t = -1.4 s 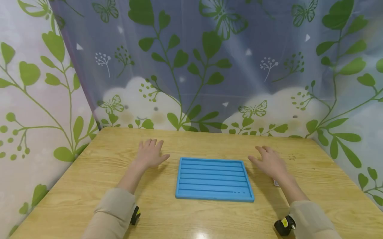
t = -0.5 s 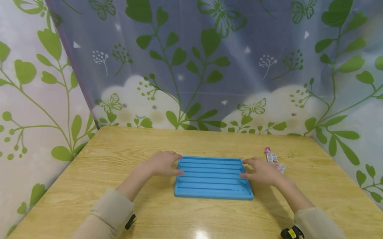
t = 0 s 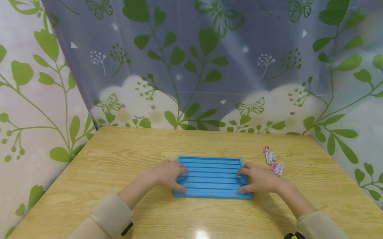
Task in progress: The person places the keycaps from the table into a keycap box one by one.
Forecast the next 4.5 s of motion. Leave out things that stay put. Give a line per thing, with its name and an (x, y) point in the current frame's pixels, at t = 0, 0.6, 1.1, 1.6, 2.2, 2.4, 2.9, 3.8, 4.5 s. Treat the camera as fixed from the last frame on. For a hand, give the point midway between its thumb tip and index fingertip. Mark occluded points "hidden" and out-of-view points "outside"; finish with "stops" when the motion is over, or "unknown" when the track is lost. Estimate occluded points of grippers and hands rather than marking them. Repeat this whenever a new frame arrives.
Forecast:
blue grooved keycap tray: (212, 177) (211, 177) (211, 174) (211, 170) (212, 167) (213, 167) (214, 165) (217, 165) (219, 164)
left hand: (188, 179) (189, 186) (190, 182) (190, 178) (193, 174) (195, 174) (196, 174) (199, 174) (202, 174)
right hand: (235, 180) (234, 185) (233, 182) (232, 178) (233, 175) (233, 175) (235, 174) (238, 172) (243, 173)

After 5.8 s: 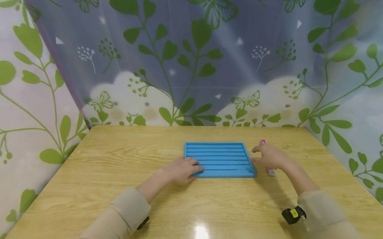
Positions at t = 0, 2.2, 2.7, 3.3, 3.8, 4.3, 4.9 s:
small white keycap: hidden hidden hidden hidden hidden (262, 144) (249, 141)
right hand: (248, 154) (264, 143) unknown

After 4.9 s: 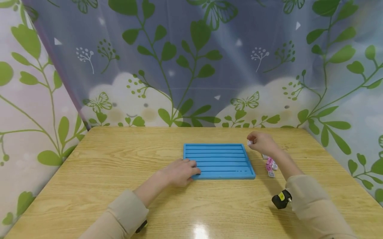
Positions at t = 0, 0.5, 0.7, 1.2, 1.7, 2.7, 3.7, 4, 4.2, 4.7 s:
small white keycap: (249, 142) (239, 141) (237, 142) (227, 144) (216, 144) (204, 145) (198, 146) (196, 146) stops
right hand: (246, 141) (236, 140) (233, 141) (224, 142) (212, 142) (202, 144) (196, 144) (195, 145) stops

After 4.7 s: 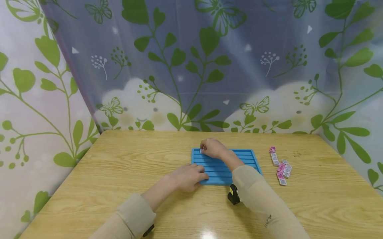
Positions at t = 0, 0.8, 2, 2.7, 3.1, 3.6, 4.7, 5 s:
right hand: (200, 148) (197, 149) (198, 148) (224, 143) (248, 143) (263, 152) (270, 153) (270, 151)

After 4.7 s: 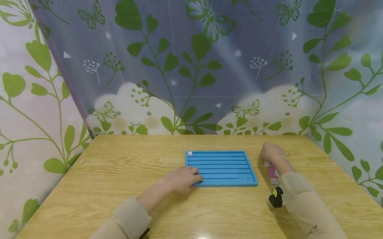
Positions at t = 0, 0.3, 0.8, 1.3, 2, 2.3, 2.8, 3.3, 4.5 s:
small white keycap: hidden hidden hidden hidden (257, 149) (253, 149) (246, 149) (242, 151) (227, 153)

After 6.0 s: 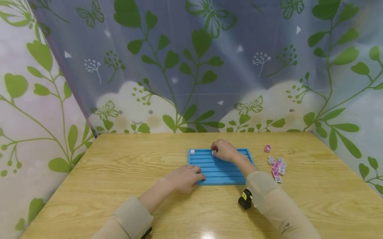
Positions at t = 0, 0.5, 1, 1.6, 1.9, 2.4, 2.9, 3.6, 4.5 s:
small white keycap: (213, 152) (209, 152) (206, 151) (203, 151) (203, 151) (201, 152) (199, 152) stops
right hand: (211, 150) (207, 150) (204, 149) (202, 149) (201, 149) (200, 149) (198, 150) (196, 150) (203, 147)

